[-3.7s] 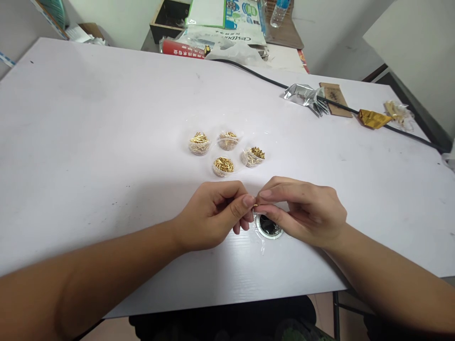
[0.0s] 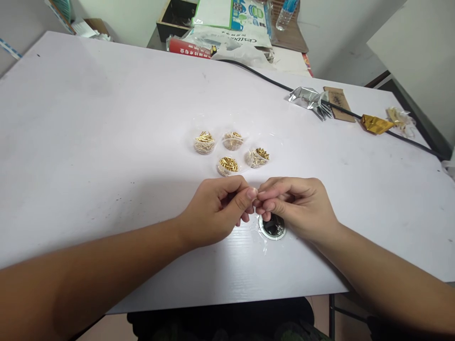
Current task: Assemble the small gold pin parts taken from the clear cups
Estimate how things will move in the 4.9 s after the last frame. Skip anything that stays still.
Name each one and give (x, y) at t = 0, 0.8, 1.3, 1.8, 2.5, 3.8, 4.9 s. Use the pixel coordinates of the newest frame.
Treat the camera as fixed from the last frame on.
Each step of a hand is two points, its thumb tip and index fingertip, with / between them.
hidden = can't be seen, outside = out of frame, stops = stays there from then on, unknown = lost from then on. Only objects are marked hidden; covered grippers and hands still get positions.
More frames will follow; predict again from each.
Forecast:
small gold pin: (258, 197) (260, 200) (260, 199) (260, 201) (262, 207) (261, 205) (260, 201)
left hand: (265, 196)/(249, 212) (270, 194)/(256, 214) (272, 199)/(255, 213) (272, 196)/(254, 215) (274, 206)/(255, 220) (275, 206)/(254, 218) (272, 200)/(254, 216)

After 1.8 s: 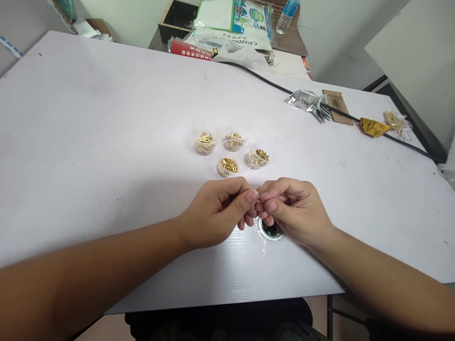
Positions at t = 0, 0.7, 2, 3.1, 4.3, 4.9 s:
left hand: (272, 197)/(253, 216) (274, 206)/(254, 220) (275, 206)/(253, 218) (272, 201)/(253, 216) (272, 202)/(254, 216) (273, 198)/(254, 218)

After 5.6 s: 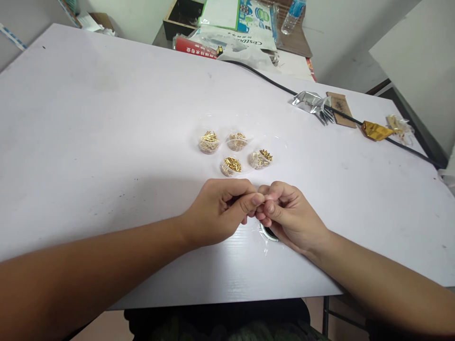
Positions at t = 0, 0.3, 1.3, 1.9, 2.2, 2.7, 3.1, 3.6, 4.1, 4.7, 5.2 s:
left hand: (279, 205)/(258, 218) (279, 204)/(259, 218) (278, 206)/(260, 218) (279, 203)/(259, 218) (281, 203)/(259, 217) (283, 205)/(259, 218) (276, 205)/(260, 218) (277, 204)/(257, 220) (281, 209)/(258, 220) (277, 201)/(259, 215) (269, 188)/(252, 209)
right hand: (264, 204)/(270, 206) (265, 204)/(275, 206) (268, 203)/(271, 207) (268, 195)/(270, 208) (268, 197)/(269, 209) (266, 202)/(272, 207) (264, 201)/(271, 210) (264, 203)/(271, 212) (263, 201)/(270, 210) (261, 197)/(266, 206) (271, 191)/(271, 198)

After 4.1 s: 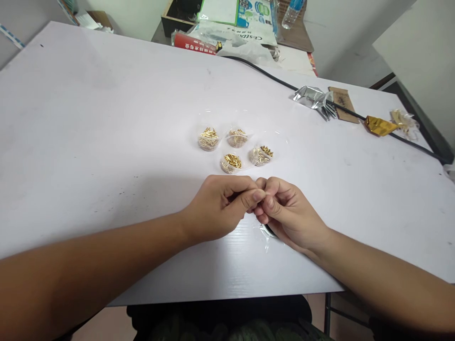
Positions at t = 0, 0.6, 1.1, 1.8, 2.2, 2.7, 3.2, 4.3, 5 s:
left hand: (281, 204)/(258, 216) (278, 196)/(259, 211) (269, 183)/(252, 205) (272, 220)/(265, 224) (261, 89)/(258, 96) (242, 122)/(244, 128) (236, 129)/(240, 139) (260, 106)/(256, 117) (298, 195)/(307, 197)
right hand: (263, 197)/(270, 206) (261, 193)/(267, 202) (271, 187)/(272, 193) (272, 175)/(273, 176) (268, 179)/(266, 181) (267, 178)/(268, 178) (265, 178)/(267, 178) (264, 177)/(264, 179) (268, 178)/(265, 175)

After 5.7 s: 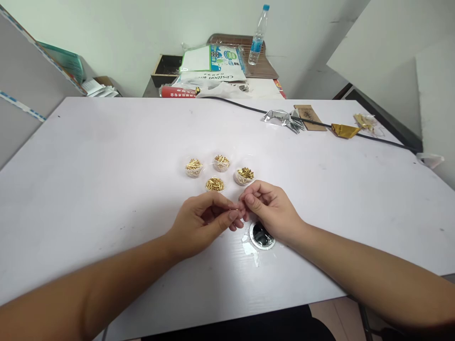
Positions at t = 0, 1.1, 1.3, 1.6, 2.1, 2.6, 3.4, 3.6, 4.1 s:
tiny gold pin part: (238, 210) (235, 209) (233, 209) (231, 207) (229, 206) (229, 207) (232, 207) (232, 207) hidden
left hand: (239, 215)/(237, 215) (234, 210)/(230, 216) (231, 208)/(228, 217) (230, 206)/(228, 217) (229, 199)/(226, 218) (230, 202)/(227, 221) (232, 204)/(226, 219) (231, 205)/(226, 221) (233, 207)/(227, 223)
right hand: (244, 195)/(244, 203) (238, 198)/(240, 214) (238, 199)/(239, 212) (236, 202)/(236, 204) (235, 211)/(242, 205) (234, 211)/(244, 208) (235, 214)/(246, 209) (234, 214)/(246, 209) (234, 218)/(246, 211)

